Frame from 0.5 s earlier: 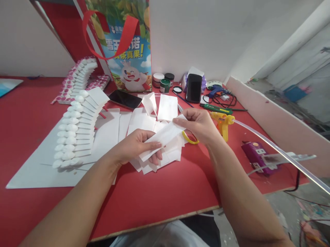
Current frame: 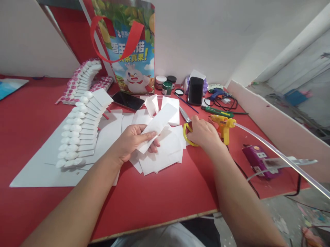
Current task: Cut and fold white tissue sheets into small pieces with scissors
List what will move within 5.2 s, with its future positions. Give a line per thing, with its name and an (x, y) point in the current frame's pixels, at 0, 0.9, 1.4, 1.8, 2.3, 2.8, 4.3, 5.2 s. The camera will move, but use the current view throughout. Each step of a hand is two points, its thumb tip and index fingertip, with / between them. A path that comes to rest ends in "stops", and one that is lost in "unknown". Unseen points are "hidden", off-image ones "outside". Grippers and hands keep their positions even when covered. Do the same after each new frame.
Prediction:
scissors with yellow and red handles: (189, 126) (190, 132) (181, 135) (180, 136) (179, 135) (180, 135) (194, 119) (193, 118)
bunch of white tissue sheets: (157, 127) (145, 114) (152, 123) (151, 123) (151, 123) (150, 124) (141, 126) (144, 132)
left hand: (160, 132)/(157, 139) (151, 120)/(148, 124) (159, 126)/(156, 132) (158, 126)/(156, 132) (158, 125)/(156, 132) (158, 126)/(156, 132) (144, 117)/(147, 108) (147, 121)/(145, 107)
right hand: (192, 130)/(193, 124) (188, 149)/(185, 135) (176, 150)/(175, 139) (174, 151)/(173, 138) (172, 148)/(176, 139) (171, 148)/(176, 139) (193, 122)/(197, 119) (147, 131)/(153, 125)

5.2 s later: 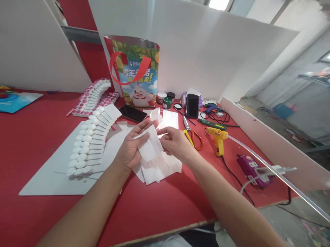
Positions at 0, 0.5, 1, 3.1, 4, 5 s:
bunch of white tissue sheets: (149, 143) (158, 137) (142, 133) (148, 141) (149, 138) (150, 138)
left hand: (153, 133)/(150, 121) (151, 129)/(151, 120) (142, 127)/(151, 119) (142, 124)/(158, 122) (149, 128)/(162, 123) (148, 127)/(164, 128)
right hand: (152, 142)/(156, 136) (170, 129)/(174, 135) (160, 143)/(162, 148) (155, 146)/(152, 135) (158, 145)/(147, 140) (155, 146)/(146, 141)

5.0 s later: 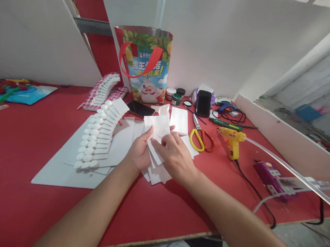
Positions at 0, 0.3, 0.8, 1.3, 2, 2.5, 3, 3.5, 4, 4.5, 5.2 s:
bunch of white tissue sheets: (157, 136) (154, 139) (148, 131) (144, 129) (145, 129) (167, 153) (168, 154) (169, 149) (169, 149) (162, 146) (165, 153)
white tissue piece: hidden hidden (168, 163) (165, 165) (163, 152) (170, 138) (169, 141) (171, 148) (169, 148) hidden hidden
creased white tissue piece: (164, 110) (164, 110) (164, 110) (164, 110) (164, 110) (164, 110) (164, 110) (164, 110) (164, 110) (165, 112) (167, 127)
left hand: (156, 124)/(173, 126) (147, 121)/(166, 121) (140, 117)/(151, 113) (136, 116)/(147, 110) (135, 116)/(146, 111) (166, 131)/(177, 132) (170, 137)/(179, 133) (171, 137)/(177, 133) (171, 138)/(177, 135) (163, 135)/(170, 134) (164, 135)/(172, 129)
right hand: (162, 145)/(153, 139) (157, 154)/(160, 141) (168, 144)/(176, 145) (172, 149)/(165, 142) (177, 149)/(177, 151) (182, 132)/(181, 133) (178, 131)/(176, 134) (175, 133)/(179, 136) (174, 135)/(177, 138) (169, 121)/(163, 117) (182, 127)/(186, 121)

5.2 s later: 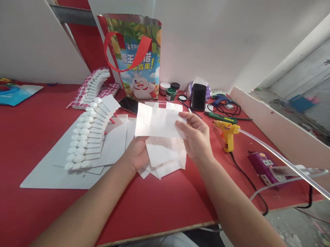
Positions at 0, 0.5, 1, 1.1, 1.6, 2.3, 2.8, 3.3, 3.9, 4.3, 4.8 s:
bunch of white tissue sheets: (160, 150) (153, 145) (159, 140) (158, 141) (156, 140) (139, 130) (150, 136) (156, 149) (156, 147) (146, 129) (143, 129)
creased white tissue piece: (160, 122) (154, 127) (161, 136) (159, 136) (157, 138) hidden hidden hidden hidden hidden hidden
white tissue piece: hidden hidden hidden hidden hidden (171, 146) (186, 106) (157, 133) (156, 139) hidden hidden
left hand: (159, 131)/(167, 124) (149, 124)/(160, 121) (144, 121)/(163, 122) (140, 118)/(166, 122) (150, 122)/(165, 124) (133, 117)/(143, 113) (147, 122)/(160, 122) (150, 124)/(167, 129) (155, 125)/(171, 135) (139, 117)/(154, 115) (137, 118)/(149, 113)
right hand: (176, 122)/(180, 116) (169, 123)/(168, 115) (163, 136)/(162, 127) (161, 137)/(159, 128) (160, 138)/(157, 129) (173, 148)/(181, 143) (199, 110)/(205, 114) (169, 145)/(171, 147) (169, 148)/(170, 150) (180, 126)/(182, 136) (168, 142)/(172, 143)

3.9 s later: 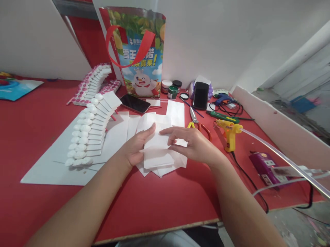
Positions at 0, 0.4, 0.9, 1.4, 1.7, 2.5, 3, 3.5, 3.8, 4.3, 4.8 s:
bunch of white tissue sheets: (157, 145) (147, 127) (144, 127) (153, 135) (161, 144) (160, 142) (139, 126) (142, 127) (146, 130) (157, 142) (156, 144)
white tissue piece: hidden (172, 154) (168, 152) (192, 129) (165, 135) (160, 140) hidden hidden hidden hidden hidden
white tissue piece: hidden hidden hidden hidden hidden hidden (170, 148) (168, 146) (183, 113) (191, 98) (157, 136)
left hand: (156, 122)/(172, 133) (140, 114)/(155, 113) (138, 115)/(150, 111) (151, 120)/(164, 122) (160, 126)/(173, 128) (161, 127)/(168, 126) (136, 116)/(144, 110) (139, 118)/(146, 111) (144, 119)/(154, 114) (160, 128)/(171, 130) (149, 119)/(171, 126)
right hand: (170, 146)/(171, 149) (182, 124)/(184, 134) (169, 140)/(174, 141) (197, 114)/(202, 111) (173, 128)/(170, 122) (168, 136)/(163, 131) (181, 127)/(181, 129) (173, 138)/(175, 139) (192, 119)/(196, 117) (190, 115)/(199, 117) (170, 144)/(171, 146)

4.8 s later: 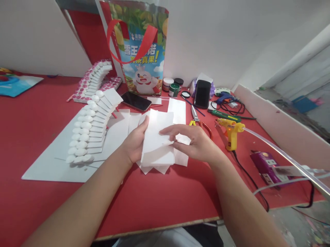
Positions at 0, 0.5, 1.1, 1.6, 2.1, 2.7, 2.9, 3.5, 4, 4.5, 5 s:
bunch of white tissue sheets: (157, 142) (157, 141) (140, 125) (145, 127) (158, 142) (162, 148) (162, 148) (150, 131) (146, 129) (159, 137) (154, 140)
white tissue piece: hidden hidden (162, 153) (176, 137) (167, 151) (164, 148) (164, 149) hidden hidden hidden hidden
white tissue piece: hidden hidden hidden hidden hidden hidden hidden (178, 143) (174, 140) (169, 127) (164, 128)
left hand: (150, 117)/(173, 124) (159, 123)/(172, 126) (135, 112)/(148, 107) (140, 113)/(152, 109) (169, 131)/(177, 131) (159, 118)/(182, 133) (169, 130)/(180, 136) (149, 117)/(162, 113) (142, 114)/(152, 106) (161, 124)/(171, 120) (155, 122)/(171, 127)
right hand: (172, 142)/(173, 144) (171, 146)/(167, 145) (163, 146)/(169, 141) (186, 128)/(187, 127) (175, 129)/(178, 129) (174, 126)/(173, 127) (173, 127)/(172, 128) (183, 120)/(185, 119) (173, 131)/(178, 133) (183, 121)/(192, 128) (169, 145)/(167, 147)

